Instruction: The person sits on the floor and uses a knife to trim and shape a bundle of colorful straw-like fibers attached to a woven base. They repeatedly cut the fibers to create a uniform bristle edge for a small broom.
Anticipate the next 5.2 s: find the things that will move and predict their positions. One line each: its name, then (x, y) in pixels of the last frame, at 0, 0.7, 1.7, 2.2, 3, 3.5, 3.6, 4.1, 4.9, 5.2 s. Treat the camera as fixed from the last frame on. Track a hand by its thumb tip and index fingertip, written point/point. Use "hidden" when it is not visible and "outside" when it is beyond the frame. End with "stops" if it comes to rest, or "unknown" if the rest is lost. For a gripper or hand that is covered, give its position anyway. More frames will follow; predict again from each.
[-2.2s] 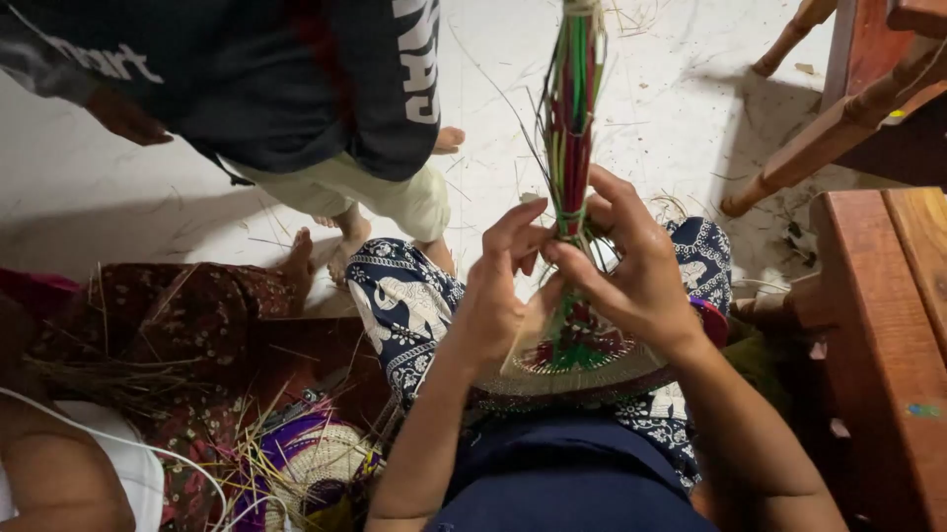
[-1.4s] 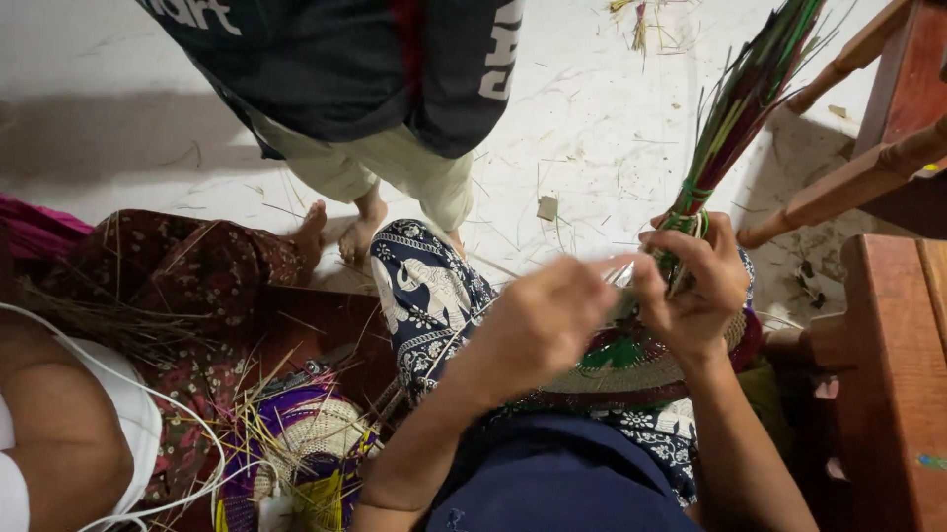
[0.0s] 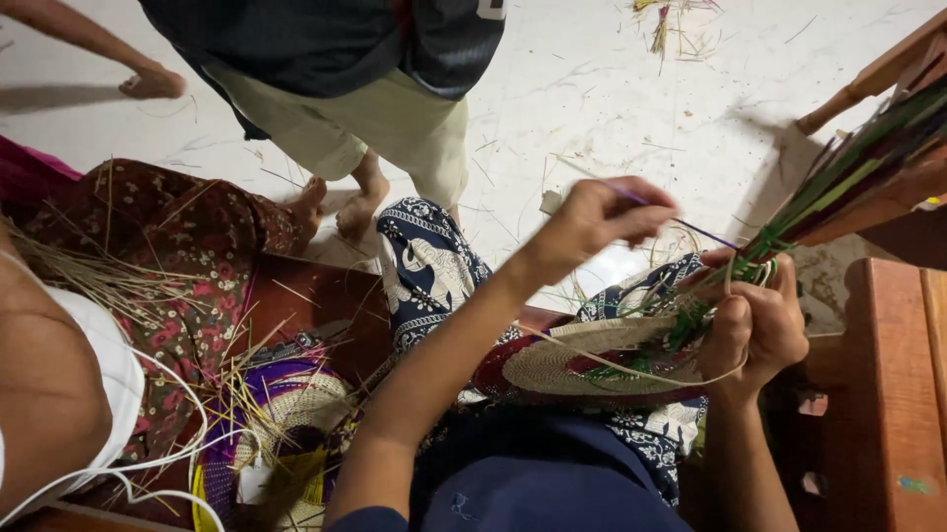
round woven fan with colorful straw handle: (684, 322) (650, 350) (622, 311) (634, 350) (623, 318) (621, 324) (620, 323) (629, 322) (597, 321) (614, 322)
left hand: (666, 221)/(674, 221) (707, 244)/(717, 152) (684, 215)/(685, 160) (694, 304)/(699, 290) (657, 263)/(679, 242) (641, 243)/(653, 250) (643, 247)/(659, 210) (672, 260)/(678, 222) (586, 253)/(570, 260) (617, 331)/(605, 334)
right hand: (736, 297)/(718, 301) (703, 275)/(689, 274) (720, 296)/(691, 295) (754, 235)/(724, 244) (727, 191)/(722, 200) (619, 246)/(629, 229) (625, 246)/(639, 238) (685, 234)/(684, 240) (581, 270)/(623, 198) (569, 279)/(623, 191)

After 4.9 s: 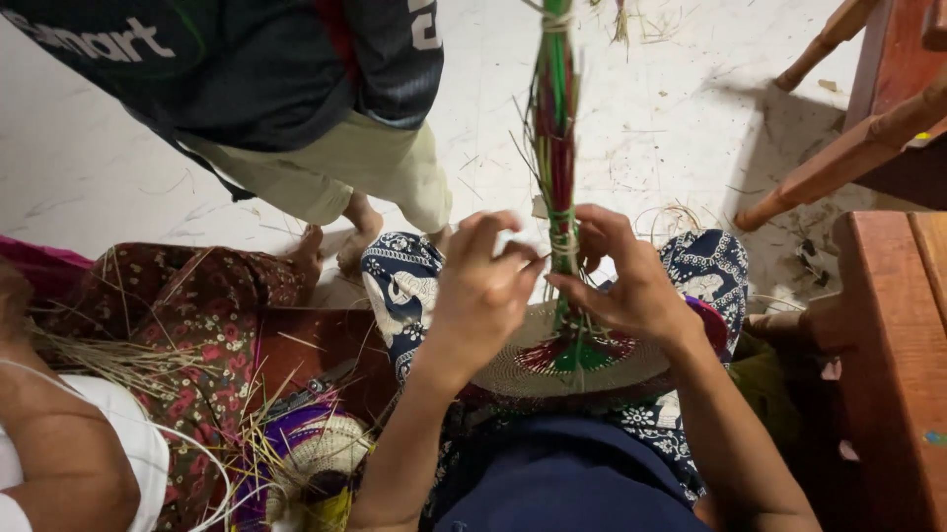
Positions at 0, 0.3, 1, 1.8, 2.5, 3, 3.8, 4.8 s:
left hand: (546, 259)/(533, 267) (582, 331)/(574, 335) (574, 286)/(583, 278) (554, 251)/(564, 242) (561, 311)/(561, 316) (571, 283)/(570, 253) (567, 299)/(557, 296) (594, 296)/(588, 249)
right hand: (549, 274)/(572, 199) (541, 285)/(574, 191) (600, 240)/(591, 234) (588, 236)/(584, 210) (577, 257)/(550, 236) (577, 261)/(558, 236) (582, 268)/(590, 265) (648, 272)/(643, 279)

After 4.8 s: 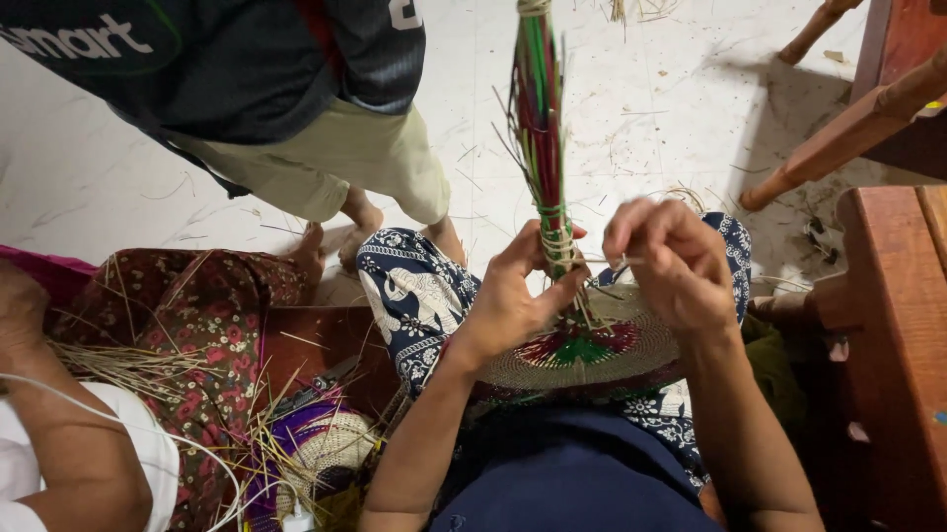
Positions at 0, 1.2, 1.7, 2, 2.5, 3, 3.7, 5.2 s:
round woven fan with colorful straw handle: (577, 316) (543, 296) (549, 275) (517, 298) (499, 310) stops
folding knife with dark handle: (311, 392) (311, 392) (311, 392) (311, 392) (311, 392) (315, 383) (270, 398) (344, 356)
left hand: (588, 284)/(580, 236) (523, 244)/(516, 219) (447, 263)/(437, 250) (438, 309)/(430, 299) (323, 382)/(321, 374) (319, 396)/(320, 394) (307, 408)/(285, 380) (434, 365)/(415, 349)
right hand: (642, 258)/(637, 265) (741, 243)/(811, 204) unknown

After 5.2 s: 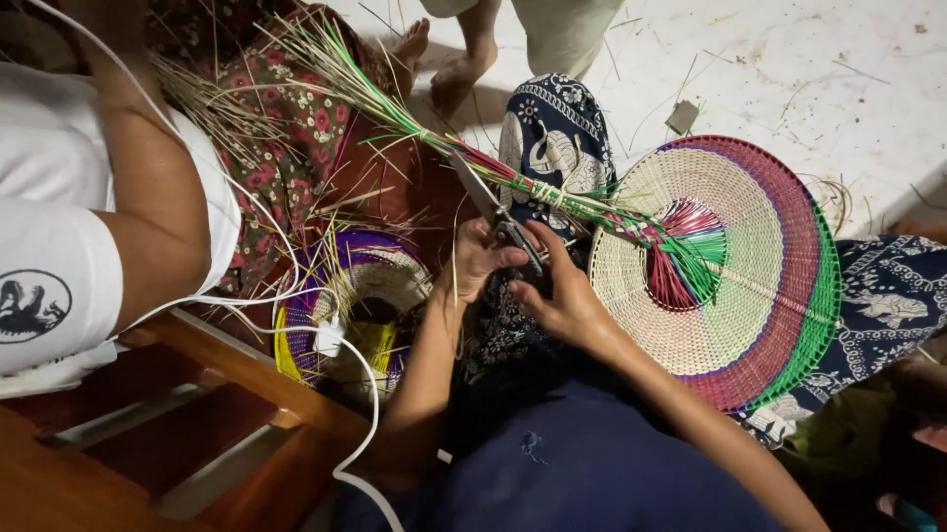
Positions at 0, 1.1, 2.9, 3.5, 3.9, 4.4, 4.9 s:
round woven fan with colorful straw handle: (663, 242) (670, 244) (866, 343) (825, 239) (751, 261) (668, 250) (648, 234)
folding knife with dark handle: (500, 222) (646, 254) hidden outside outside outside outside
left hand: (537, 261)/(523, 235) (555, 195)/(541, 226) (773, 205)/(783, 206) outside outside (940, 167)/(891, 171) (884, 191)/(849, 174)
right hand: (513, 290)/(529, 227) (646, 293)/(629, 274) unknown

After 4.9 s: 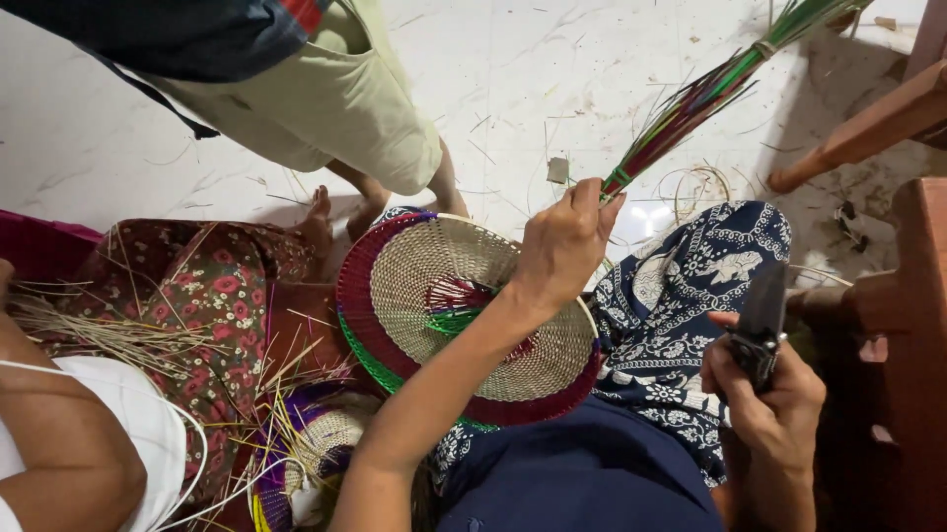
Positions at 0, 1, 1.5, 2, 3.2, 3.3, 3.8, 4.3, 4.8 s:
round woven fan with colorful straw handle: (485, 303) (482, 306) (473, 306) (469, 305) (465, 310) (465, 311) (460, 311) (454, 310) (480, 313)
folding knife with dark handle: (758, 340) (740, 324) (738, 322) (694, 292) (653, 259) (647, 260) (642, 257) (606, 231) (582, 220)
left hand: (623, 204)/(605, 198) (622, 216)/(613, 194) (605, 196)/(608, 211) (608, 229)/(601, 195) (602, 244)/(610, 211) (602, 241)/(611, 207) (617, 237)/(613, 211) (591, 207)/(577, 218) (561, 193)/(557, 196)
right hand: (718, 351)/(716, 319) (713, 345)/(708, 305) (708, 343)/(708, 305) (702, 314)/(680, 281) (657, 280)/(648, 252) (654, 282)/(646, 254) (641, 280)/(645, 243) (598, 251)/(617, 221) (593, 227)/(578, 249)

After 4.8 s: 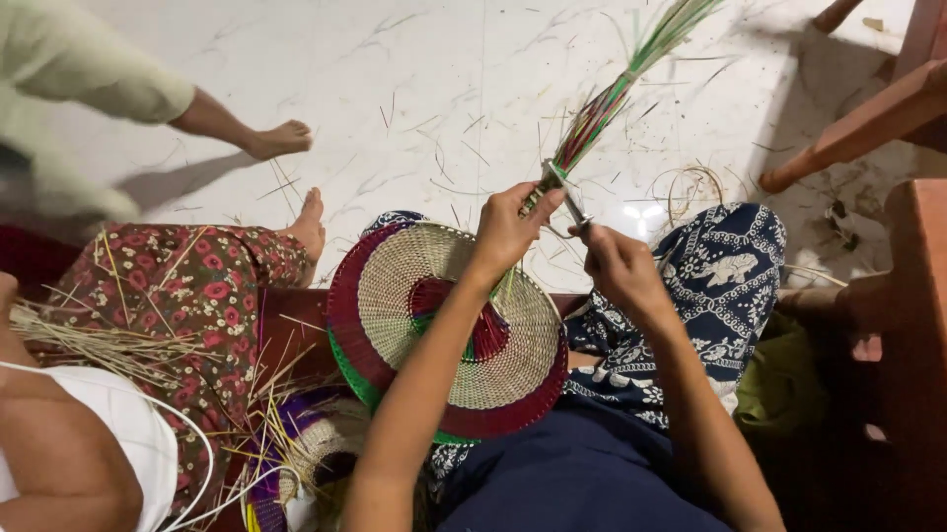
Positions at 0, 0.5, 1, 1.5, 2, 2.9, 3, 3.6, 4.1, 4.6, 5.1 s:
round woven fan with colorful straw handle: (476, 313) (474, 300) (378, 290) (468, 187) (478, 327) (464, 358) (464, 359) (454, 372) (454, 376) (458, 356) (445, 329)
folding knife with dark handle: (579, 219) (651, 231) (659, 244) (656, 252) (666, 283) (607, 276) (605, 276) (587, 295) (572, 265) (614, 244) (612, 262)
left hand: (557, 192)/(553, 194) (534, 207)/(549, 197) (507, 168)/(495, 163) (437, 228)/(438, 202) (590, 232)/(576, 213) (577, 276)/(589, 250) (580, 282)/(592, 258) (598, 291)/(585, 278) (569, 273)/(534, 306) (551, 246)/(567, 253) (546, 220)/(554, 218)
right hand: (590, 226)/(575, 248) (670, 235)/(624, 240) (675, 254)/(638, 252) (668, 262)/(636, 258) (685, 288)/(636, 289) (628, 292)/(593, 279) (623, 293)/(590, 278) (586, 324)/(593, 296) (562, 287)/(589, 269) (636, 238)/(592, 290) (626, 276)/(593, 293)

